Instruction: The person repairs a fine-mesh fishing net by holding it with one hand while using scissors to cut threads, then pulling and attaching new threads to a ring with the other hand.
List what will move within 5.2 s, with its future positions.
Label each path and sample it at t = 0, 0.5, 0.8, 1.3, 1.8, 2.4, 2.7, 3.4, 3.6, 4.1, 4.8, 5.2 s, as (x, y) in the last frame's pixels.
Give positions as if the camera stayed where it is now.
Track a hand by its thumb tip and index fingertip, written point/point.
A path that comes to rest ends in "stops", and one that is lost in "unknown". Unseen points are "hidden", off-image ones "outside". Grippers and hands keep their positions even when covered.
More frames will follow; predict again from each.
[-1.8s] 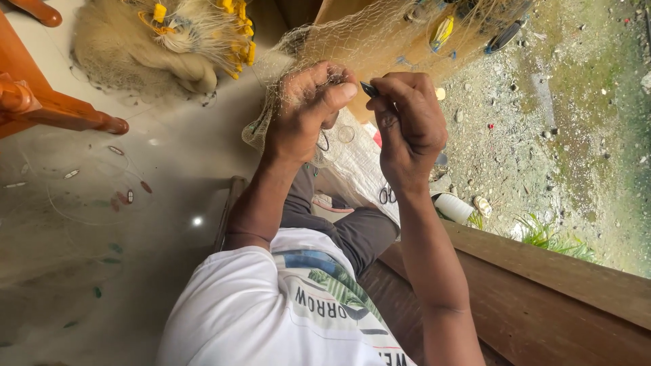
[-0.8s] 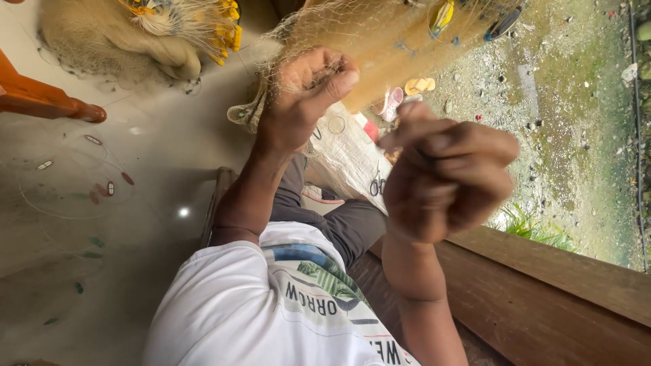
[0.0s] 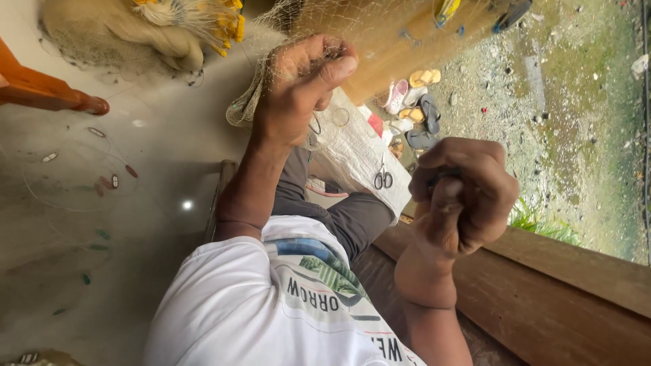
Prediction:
fine-mesh fishing net: (280, 46) (289, 41) (284, 44) (281, 48) (283, 52) (281, 55) (276, 56) (289, 53) (295, 63) (292, 59) (286, 58) (297, 62)
dark netting needle: (444, 178) (369, 57) (362, 52) (373, 66) (385, 60) (447, 119) (490, 180) (398, 220) (391, 231) (381, 245) (416, 251) (441, 240)
left hand: (346, 68)/(352, 60) (336, 60)/(345, 51) (335, 59)/(347, 55) (334, 57)/(349, 52) (349, 64)/(355, 53) (335, 66)/(347, 58) (333, 66)/(341, 57) (340, 70)/(343, 54) (358, 76)/(354, 72) (346, 75)/(347, 59) (345, 85)/(346, 72) (352, 85)/(357, 72)
right hand: (455, 178)/(455, 158) (365, 66)/(364, 51) (357, 59)/(357, 45) (360, 62)/(373, 60) (396, 77)/(402, 56) (437, 110)/(443, 109) (471, 156)/(472, 162) (378, 215)/(376, 210) (367, 227)/(366, 222) (359, 243)/(359, 239) (402, 253)/(397, 248) (429, 246)/(426, 242)

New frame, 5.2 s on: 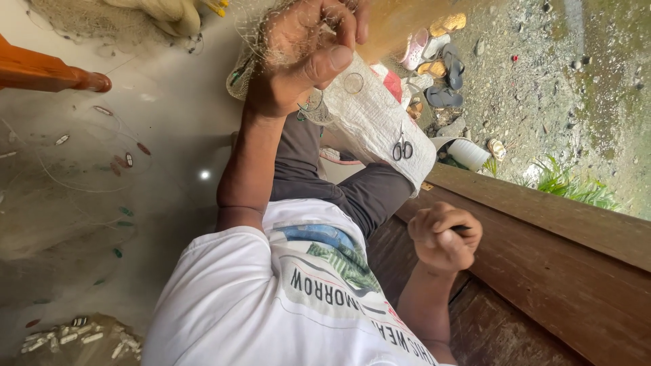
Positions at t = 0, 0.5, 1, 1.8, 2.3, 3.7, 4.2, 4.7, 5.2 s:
fine-mesh fishing net: (273, 39) (263, 38) (272, 42) (281, 31) (287, 34) (331, 7) (332, 13) (331, 29) (321, 29)
dark netting needle: (458, 230) (454, 246) (450, 259) (384, 243) (440, 266) (427, 196) (418, 184) (450, 134) (405, 53)
left hand: (342, 62)/(349, 45) (344, 65)/(346, 53) (353, 91)/(349, 77) (364, 42)/(369, 11) (373, 36)/(377, 29) (366, 25)/(363, 6) (379, 50)/(381, 42) (377, 61)/(378, 45) (357, 50)/(364, 35)
right hand: (444, 235)/(441, 232) (553, 225)/(553, 236) (435, 268)/(427, 269) (368, 246)/(366, 243) (421, 271)/(416, 271) (414, 195)/(411, 190) (406, 182)/(403, 177) (438, 135)/(456, 116) (400, 70)/(409, 40)

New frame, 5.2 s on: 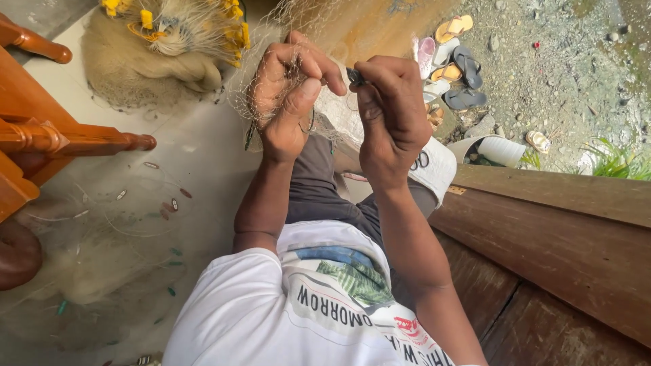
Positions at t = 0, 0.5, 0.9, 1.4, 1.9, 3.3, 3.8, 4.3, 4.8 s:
dark netting needle: (357, 77) (355, 75) (405, 109) (394, 54) (388, 139) (558, 157) (627, 185) (566, 170) (507, 155)
left hand: (311, 86)/(314, 72) (326, 89)/(327, 77) (325, 82)/(326, 65) (316, 84)/(319, 67) (311, 81)/(312, 64) (316, 77)/(300, 57) (325, 74)/(307, 56) (338, 82)/(317, 74) (316, 78)/(299, 55)
right hand: (358, 92)/(356, 67) (344, 110)/(351, 95) (406, 121)/(409, 105) (372, 57)/(367, 54) (389, 134)/(385, 135) (531, 157)/(525, 156) (606, 178)/(594, 178) outside/(637, 247) (500, 161)/(495, 140)

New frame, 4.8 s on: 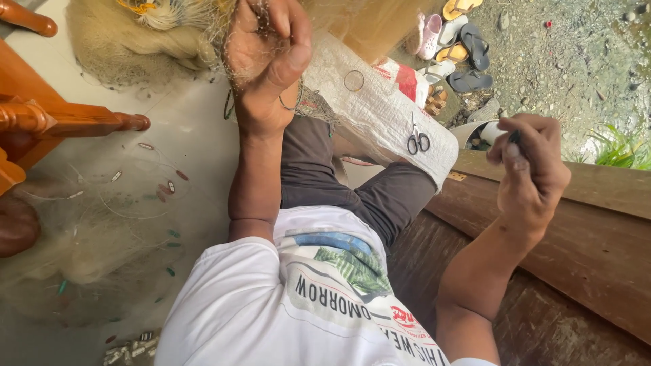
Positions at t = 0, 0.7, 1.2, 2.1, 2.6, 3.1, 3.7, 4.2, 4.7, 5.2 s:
fine-mesh fishing net: (254, 46) (255, 54) (256, 58) (265, 51) (287, 46) (275, 45) (272, 46) (274, 50) (277, 53) (279, 52)
dark netting needle: (516, 139) (378, 22) (346, 48) (261, 184) (217, 256) (395, 127) (368, 65) (367, 60) (385, 57) (398, 238)
left hand: (304, 57)/(284, 30) (304, 67)/(292, 48) (305, 69)/(300, 53) (306, 61)/(310, 47) (338, 83)/(325, 41) (318, 62)/(310, 37) (314, 63)/(306, 39) (316, 67)/(310, 42) (324, 70)/(321, 46) (287, 61)/(295, 49)
right hand: (508, 145)/(503, 124) (365, 24)/(355, 21) (355, 37)/(345, 41) (243, 295)/(242, 295) (229, 247)/(213, 248) (389, 136)/(378, 128) (361, 79)/(362, 59) (362, 75)/(374, 59) (376, 67)/(390, 33) (387, 246)/(391, 229)

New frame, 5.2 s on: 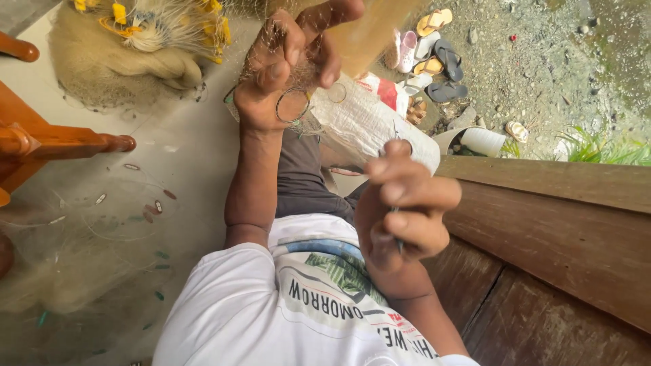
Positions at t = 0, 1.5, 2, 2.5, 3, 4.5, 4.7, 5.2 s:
fine-mesh fishing net: (280, 63) (279, 61) (286, 61) (285, 62) (282, 67) (285, 58) (287, 53) (288, 50)
dark netting needle: (398, 229) (417, 161) (399, 178) (380, 195) (355, 207) (415, 303) (409, 309) (443, 309)
left hand: (288, 71)/(295, 61) (346, 56)/(305, 57) (350, 65)/(308, 58) (357, 72)/(315, 51) (363, 56)/(320, 52) (351, 56)/(322, 60) (350, 56)/(325, 65) (350, 57)/(327, 63)
right hand: (387, 238)/(391, 220) (384, 152)/(407, 119) (368, 194)/(365, 190) (352, 195)/(346, 186) (322, 210)/(316, 205) (375, 315)/(371, 313) (367, 323)/(365, 320) (408, 321)/(400, 316)

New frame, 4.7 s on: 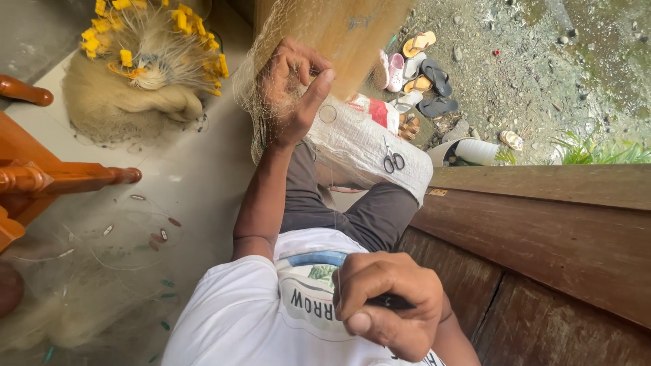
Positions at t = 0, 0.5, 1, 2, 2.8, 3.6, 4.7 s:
fine-mesh fishing net: (270, 76) (271, 73) (274, 80) (259, 81) (269, 95) (273, 91) (260, 99)
dark netting needle: (391, 302) (423, 300) (413, 273) (380, 217) (385, 76) (388, 78) (378, 96)
left hand: (327, 75)/(305, 85) (328, 75)/(307, 82) (328, 85)/(303, 84) (298, 69)/(285, 73) (324, 74)/(300, 81) (336, 79)/(310, 84) (328, 83)/(302, 94)
right hand: (351, 318)/(350, 315) (390, 313)/(384, 311) (392, 281)/(386, 279) (366, 219)/(362, 218) (357, 76)/(358, 53) (355, 79)/(353, 67) (332, 90)/(336, 74)

